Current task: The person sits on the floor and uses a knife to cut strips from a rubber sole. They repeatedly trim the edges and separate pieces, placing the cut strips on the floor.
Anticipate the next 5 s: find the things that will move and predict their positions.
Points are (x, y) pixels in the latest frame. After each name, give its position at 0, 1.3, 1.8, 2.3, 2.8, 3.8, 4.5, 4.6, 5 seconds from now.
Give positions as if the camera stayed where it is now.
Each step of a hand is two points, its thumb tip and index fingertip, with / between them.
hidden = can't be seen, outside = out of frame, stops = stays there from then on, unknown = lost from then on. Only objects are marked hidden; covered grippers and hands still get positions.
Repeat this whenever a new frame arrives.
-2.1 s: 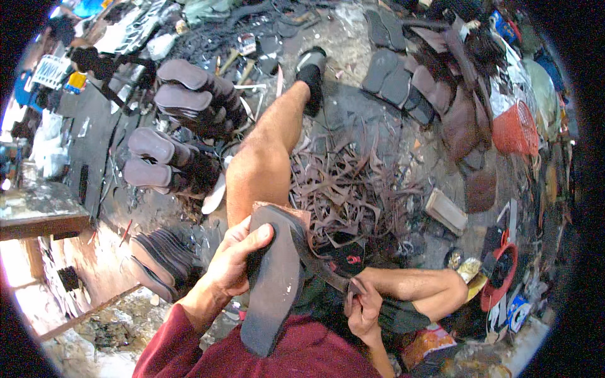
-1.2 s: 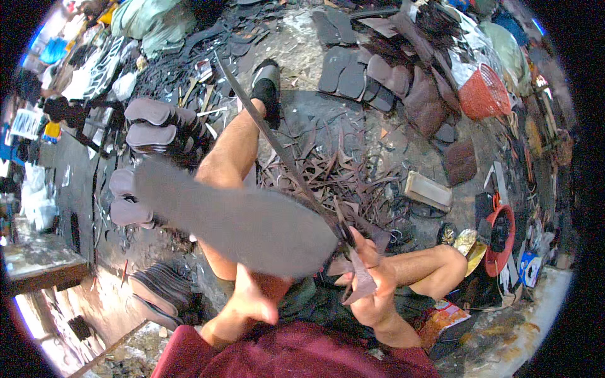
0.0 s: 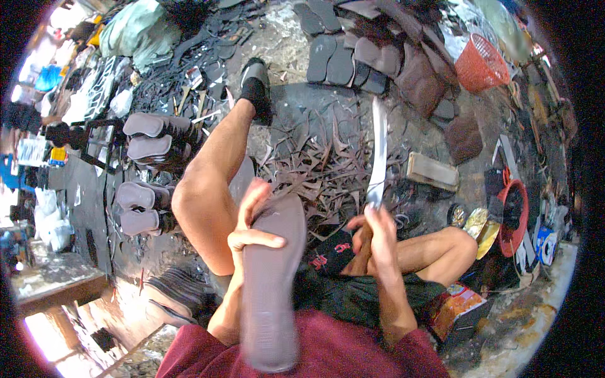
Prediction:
long knife with wooden handle: (378, 170) (174, 94) (156, 119) (180, 102) (356, 60) (406, 106) (349, 256) (351, 258) (315, 227)
gray and brown rubber sole: (272, 279) (147, 143) (138, 160) stops
gray rubber sole with white scuffs: (320, 60) (320, 60) (320, 60) (320, 60) (320, 60) (305, 112) (255, 183) stops
gray rubber sole with brown backing: (341, 63) (341, 63) (341, 63) (341, 63) (341, 63) (344, 100) (302, 161) stops
left hand: (290, 244)/(279, 240) (151, 146)/(142, 168) (148, 161)/(151, 169) (143, 173)/(157, 172) (185, 195)/(160, 175) (276, 162)/(269, 160) (262, 186)/(254, 174) (263, 188)/(255, 177) (269, 195)/(255, 179)
right hand: (370, 205)/(360, 202) (167, 105)/(177, 102) (155, 140)/(162, 132) (174, 113)/(181, 113) (339, 82)/(354, 82) (365, 138)/(375, 135) (381, 294)/(378, 276) (381, 296)/(377, 283) (353, 267)/(350, 252)

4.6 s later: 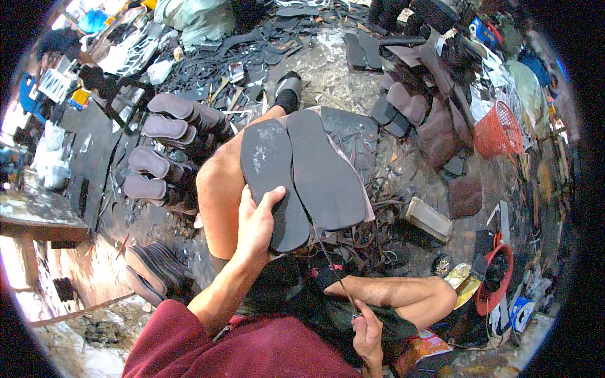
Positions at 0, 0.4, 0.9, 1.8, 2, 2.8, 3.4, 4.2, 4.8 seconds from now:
long knife with wooden handle: (337, 276) (312, 238) (288, 167) (295, 131) (326, 100) (341, 218) (331, 210) (300, 217) (257, 203)
gray rubber sole with white scuffs: (273, 182) (275, 182) (272, 176) (272, 187) (280, 198) (274, 149) (280, 147) (274, 217) (279, 235)
gray rubber sole with brown backing: (324, 172) (324, 176) (324, 169) (337, 172) (330, 169) stops
left hand: (281, 187)/(274, 177) (284, 195)/(273, 179) (282, 192)/(275, 178) (275, 219)/(267, 196) (283, 237)/(273, 208) (288, 145)/(296, 142) (292, 143)/(307, 139) (293, 242)/(293, 225) (294, 300)/(295, 264)
right hand: (356, 318)/(355, 305) (337, 283)/(338, 269) (297, 238)/(298, 221) (298, 151)/(306, 129) (286, 179)/(312, 133) (353, 273)/(359, 252) (336, 256)/(344, 238) (353, 280)/(356, 253) (308, 243)/(303, 222)

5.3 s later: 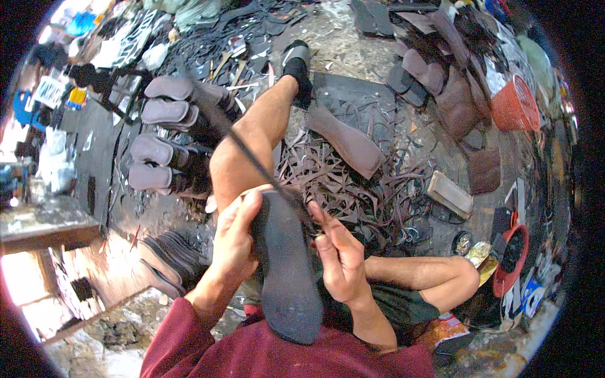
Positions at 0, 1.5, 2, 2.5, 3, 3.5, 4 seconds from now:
long knife with wooden handle: (255, 163) (370, 209) (359, 242) (462, 170) (402, 156) (398, 154) (472, 149)
gray rubber sole with white scuffs: (286, 265) (278, 168) (307, 175) (178, 195) (184, 178) (156, 262) (157, 264)
gray rubber sole with brown backing: (347, 142) (347, 142) (347, 142) (347, 142) (354, 141) (358, 146) (359, 220)
left hand: (253, 193)/(273, 189) (309, 222)/(301, 190) (326, 201)/(318, 181) (205, 255)/(217, 204) (215, 222)/(183, 205) (172, 260)/(160, 269) (362, 238)/(358, 194)
right hand: (320, 236)/(314, 207) (384, 254)/(381, 221) (380, 288)/(394, 262) (438, 215)/(422, 212) (383, 159)/(391, 160) (383, 153)/(389, 157) (442, 169)/(432, 173)

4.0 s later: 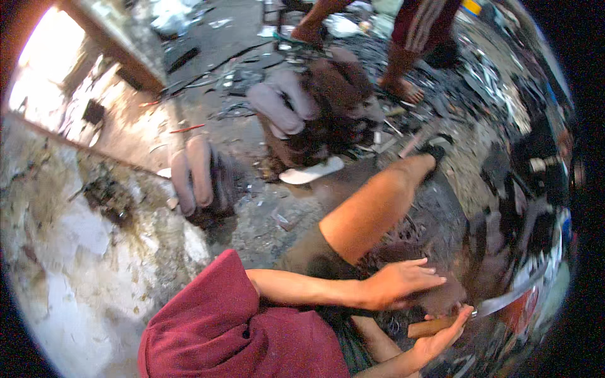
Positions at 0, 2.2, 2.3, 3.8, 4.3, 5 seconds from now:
long knife with wooden handle: (492, 305) (392, 314) (392, 315) (354, 234) (366, 264) (417, 260)
gray rubber sole with brown backing: (433, 295) (416, 233) (413, 234) (344, 278) (354, 276) (359, 290)
left hand: (410, 306)/(442, 281) (431, 261)/(425, 250) (427, 261)/(423, 252) (394, 221)/(392, 230) (390, 236)/(392, 236) (376, 263)/(375, 264)
right hand: (471, 303)/(460, 301) (380, 355)/(388, 346) (381, 355)/(389, 346) (365, 295)/(387, 278) (370, 303)/(384, 289) (437, 286)/(434, 262)

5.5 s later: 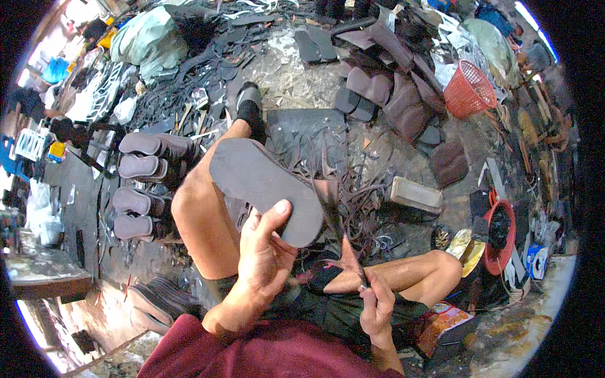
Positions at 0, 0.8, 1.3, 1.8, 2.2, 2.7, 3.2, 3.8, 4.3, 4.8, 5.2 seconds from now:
long knife with wooden handle: (342, 238) (249, 189) (220, 155) (388, 236) (417, 209) (417, 199) (417, 193) (397, 194) (430, 192) (471, 260) (339, 266)
gray rubber sole with brown backing: (267, 189) (248, 222) (246, 232) (223, 205) (150, 262) (152, 323) stops
plain gray rubber sole: (346, 100) (346, 100) (346, 100) (346, 100) (346, 100) (346, 100) (346, 100) (342, 103) (313, 146) (264, 162) (246, 199)
gray rubber sole with small white mark: (364, 110) (364, 110) (364, 110) (364, 110) (364, 110) (364, 110) (364, 110) (364, 113) (348, 132) (310, 130) (281, 160)
left hand: (284, 208)/(284, 193) (272, 264)/(270, 237) (267, 285)/(266, 254) (191, 218)/(248, 198) (153, 273)/(142, 271) (163, 319)/(160, 319) (221, 117)/(222, 103) (338, 95)/(328, 90) (315, 175)/(306, 163) (277, 174)/(252, 154) (255, 203)/(242, 189)
right hand: (368, 288)/(370, 265) (296, 233)/(287, 212) (268, 189)/(259, 171) (408, 244)/(409, 235) (416, 215)/(416, 204) (517, 215)/(520, 199) (413, 212)/(414, 211) (394, 223)/(394, 225) (420, 220)/(436, 205) (463, 271)/(478, 256) (368, 307)/(364, 291)

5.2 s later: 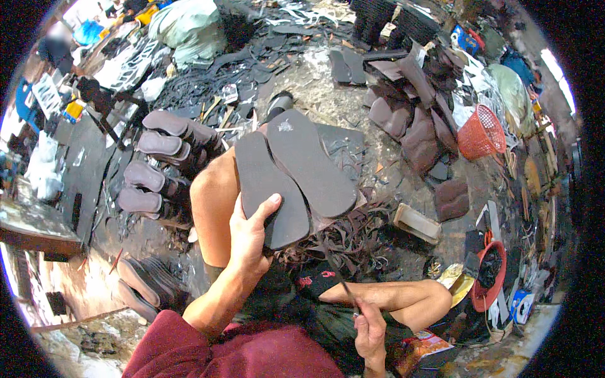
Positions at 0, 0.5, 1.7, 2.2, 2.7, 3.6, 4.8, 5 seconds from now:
long knife with wooden handle: (338, 274) (307, 244) (274, 144) (320, 203) (286, 275) (246, 231) (323, 263) (322, 269)
plain gray rubber sole: (270, 192) (265, 202) (269, 213) (281, 261) (244, 281) (239, 284) (283, 199) (281, 198)
gray rubber sole with small white mark: (311, 163) (307, 180) (321, 196) (273, 180) hidden hidden hidden hidden
left hand: (278, 197)/(264, 184) (278, 218)/(254, 199) (279, 241)/(257, 214) (280, 208)/(280, 198) (241, 220)/(256, 224) (262, 253)/(266, 245) (296, 221)/(287, 199) (291, 222)/(283, 198)
right hand: (360, 316)/(358, 301) (331, 288)/(330, 274) (289, 197)/(295, 176) (295, 285)/(314, 244) (316, 303)/(315, 288) (293, 235)/(279, 207) (345, 303)/(359, 280) (346, 307)/(361, 284)

